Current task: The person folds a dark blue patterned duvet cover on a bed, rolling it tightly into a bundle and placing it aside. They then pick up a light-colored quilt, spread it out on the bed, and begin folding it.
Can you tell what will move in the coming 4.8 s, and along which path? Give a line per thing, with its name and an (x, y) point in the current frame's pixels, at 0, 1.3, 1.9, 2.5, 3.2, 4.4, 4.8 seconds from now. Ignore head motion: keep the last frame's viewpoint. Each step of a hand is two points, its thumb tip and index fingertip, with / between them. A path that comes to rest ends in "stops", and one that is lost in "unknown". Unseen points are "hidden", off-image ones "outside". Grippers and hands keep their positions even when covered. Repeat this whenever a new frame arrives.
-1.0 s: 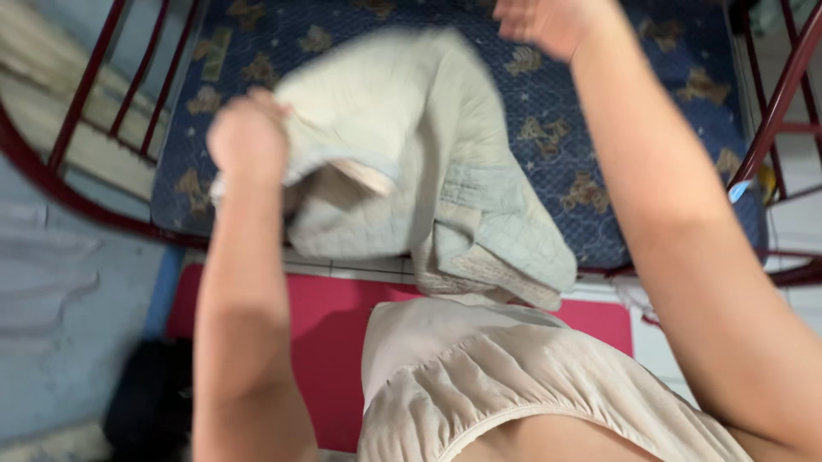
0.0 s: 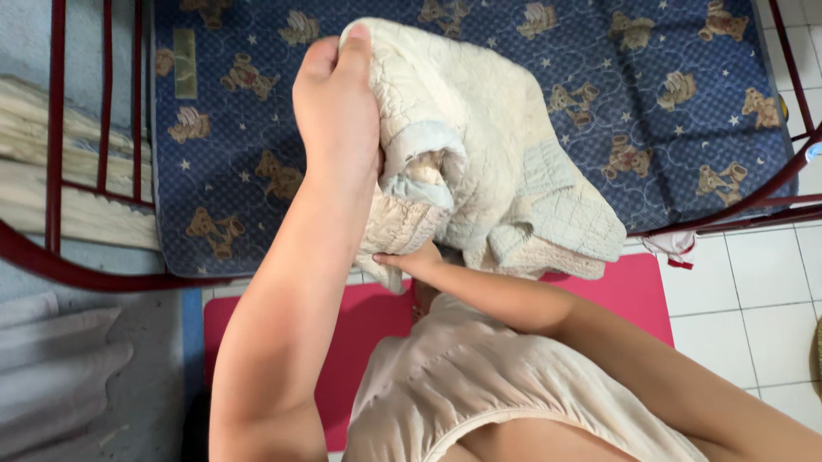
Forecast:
cream quilt with pale blue trim: (469, 160) (338, 77) (346, 102) (308, 60) (394, 137) (354, 37) (377, 105)
left hand: (354, 34)/(367, 49) (312, 93)/outside (344, 200)/(325, 160) outside (198, 134)/(206, 143) outside (288, 170)/(255, 180)
right hand: (379, 264)/(388, 232) outside outside (433, 163)/(471, 123) (517, 218)/(521, 224) unknown

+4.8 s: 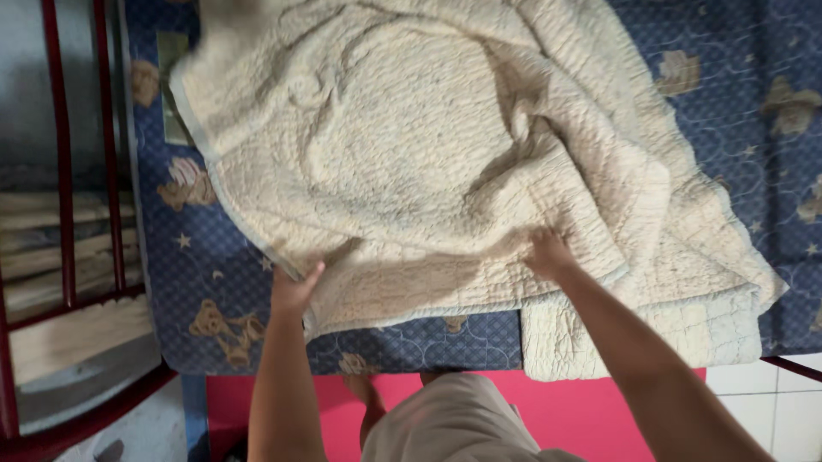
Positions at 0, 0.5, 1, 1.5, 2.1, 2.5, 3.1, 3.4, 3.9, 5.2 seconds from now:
cream quilt with pale blue trim: (443, 173) (446, 199) (383, 234) (381, 225) (412, 219) (526, 242) (543, 204) (531, 188) (532, 212) (535, 247)
left hand: (323, 265)/(275, 264) (299, 291)/(289, 290) (94, 332)/(58, 305) (294, 345)/(306, 317) (434, 357)/(446, 335) (556, 392)/(567, 366) (592, 357)/(582, 336) (626, 351)/(614, 331) (694, 343)/(672, 328) (622, 383)/(609, 365)
right hand: (522, 263)/(530, 232) (500, 300)/(492, 269) (337, 333)/(328, 314) (379, 358)/(382, 346) (512, 391)/(511, 383) (618, 436)/(613, 426) (697, 373)/(689, 365) (695, 337)/(703, 326) (702, 328)/(704, 311) (639, 298)/(641, 304)

